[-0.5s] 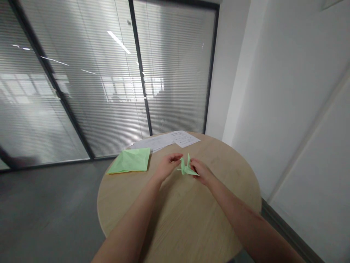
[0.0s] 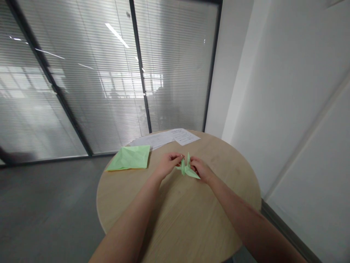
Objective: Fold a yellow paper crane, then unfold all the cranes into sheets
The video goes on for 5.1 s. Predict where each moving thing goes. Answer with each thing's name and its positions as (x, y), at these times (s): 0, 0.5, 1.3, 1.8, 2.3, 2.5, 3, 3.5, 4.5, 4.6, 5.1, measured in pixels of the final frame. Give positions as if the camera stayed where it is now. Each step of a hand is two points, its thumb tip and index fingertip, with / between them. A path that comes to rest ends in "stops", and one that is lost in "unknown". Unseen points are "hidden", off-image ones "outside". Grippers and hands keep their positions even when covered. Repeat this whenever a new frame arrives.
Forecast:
green paper crane: (188, 169) (186, 168) (182, 166) (182, 163) (180, 162) (179, 162) (183, 162) (186, 164) (181, 167) (181, 166) (185, 166)
left hand: (184, 158)/(185, 160) (182, 157)/(181, 162) (181, 157)/(180, 161) (178, 156)/(178, 156) (176, 155)/(176, 155) (176, 155)/(176, 153) (181, 159)/(184, 153) (182, 161)/(179, 160) (180, 159)/(177, 162) stops
right hand: (189, 165)/(190, 166) (189, 162)/(190, 163) (185, 162)/(185, 162) (186, 160)/(187, 162) (184, 162)/(185, 163) (183, 165)/(182, 163) (186, 158)/(184, 162) (183, 172)/(182, 168) (182, 174)/(180, 170) (182, 174)/(180, 170) (185, 159)/(184, 162)

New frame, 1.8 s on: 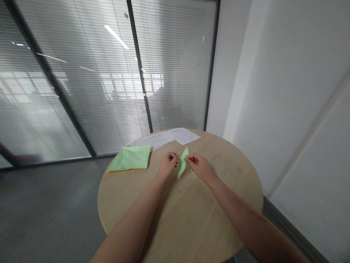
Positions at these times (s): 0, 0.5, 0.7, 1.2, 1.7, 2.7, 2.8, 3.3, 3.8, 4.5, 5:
green paper crane: (183, 162) (180, 161) (179, 162) (183, 161) (186, 163) (181, 167) (182, 166) (185, 165) (186, 161) (188, 153) (188, 155)
left hand: (178, 155)/(178, 156) (177, 154)/(176, 154) (176, 155)/(176, 152) (181, 158)/(184, 152) (182, 160)/(180, 160) (180, 159)/(177, 162) (180, 159)/(178, 162) (182, 160)/(180, 163) (180, 156)/(178, 157) (178, 151)/(178, 153) (185, 161)/(182, 151)
right hand: (186, 160)/(187, 162) (185, 162)/(185, 163) (183, 164)/(183, 163) (186, 158)/(184, 162) (183, 172)/(182, 168) (182, 173)/(180, 170) (182, 173)/(180, 170) (185, 159)/(184, 162) (188, 157)/(187, 158) (191, 153)/(189, 153) (192, 153)/(192, 152)

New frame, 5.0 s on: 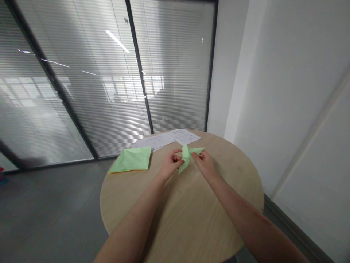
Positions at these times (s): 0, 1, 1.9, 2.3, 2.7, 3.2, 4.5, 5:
green paper crane: (188, 156) (188, 156) (191, 154) (190, 155) (190, 156) (189, 157) (183, 162) (181, 164)
left hand: (185, 161)/(182, 152) (182, 156)/(182, 154) (184, 157)/(185, 153) (183, 156)/(184, 153) (180, 155)/(183, 153) (182, 156)/(186, 154) (182, 156)/(182, 160) (178, 160)/(178, 157)
right hand: (192, 153)/(192, 152) (193, 152)/(192, 152) (192, 155)/(190, 154) (191, 156)/(190, 156) (191, 157)/(190, 156) (192, 154)/(192, 154) (188, 157)/(185, 156) (183, 164)/(185, 159)

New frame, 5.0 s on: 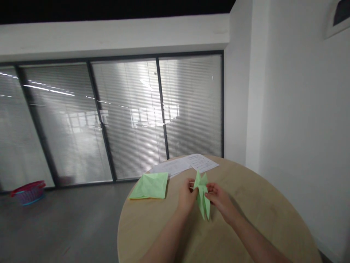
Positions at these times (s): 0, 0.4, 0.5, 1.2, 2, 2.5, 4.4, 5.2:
green paper crane: (202, 194) (206, 192) (205, 192) (205, 190) (208, 190) (207, 187) (202, 190) (202, 191)
left hand: (198, 189)/(198, 185) (205, 193)/(204, 187) (205, 195)/(204, 186) (201, 185)/(199, 185) (203, 186)/(201, 186) (199, 190)/(199, 189) unknown

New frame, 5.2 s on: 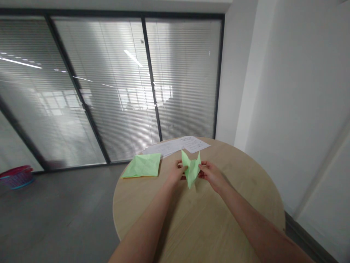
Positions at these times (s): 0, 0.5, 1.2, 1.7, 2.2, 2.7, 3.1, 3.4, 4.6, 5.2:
green paper crane: (191, 169) (189, 166) (188, 164) (189, 161) (193, 158) (190, 157) (187, 157) (187, 158) (200, 170) (197, 165)
right hand: (198, 165)/(198, 165) (199, 168)/(200, 155) (194, 174)/(190, 164) (195, 170)/(194, 166) (194, 171)/(197, 164) (201, 166)/(199, 164) (204, 166)/(200, 163) (206, 164)/(203, 162) (204, 161)/(205, 162) (203, 162)/(204, 159)

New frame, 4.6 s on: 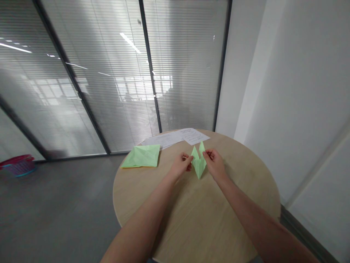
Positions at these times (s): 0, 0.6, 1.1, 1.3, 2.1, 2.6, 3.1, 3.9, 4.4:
green paper crane: (199, 161) (196, 157) (195, 158) (195, 157) (195, 155) (195, 157) (198, 156) (196, 153) (194, 154)
left hand: (194, 156)/(190, 159) (191, 154)/(187, 154) (189, 154)/(189, 152) (191, 155)/(191, 153) (192, 157)/(193, 156) (189, 159)/(192, 151) (186, 162)/(190, 161) (179, 156)/(180, 153) (177, 157)/(180, 152)
right hand: (203, 152)/(204, 153) (202, 154)/(203, 151) (201, 155)/(202, 154) (199, 158)/(199, 157) (202, 158)/(201, 158) (202, 157)/(202, 157) (205, 155)/(205, 154) (209, 154)/(205, 152) (209, 157)/(208, 157)

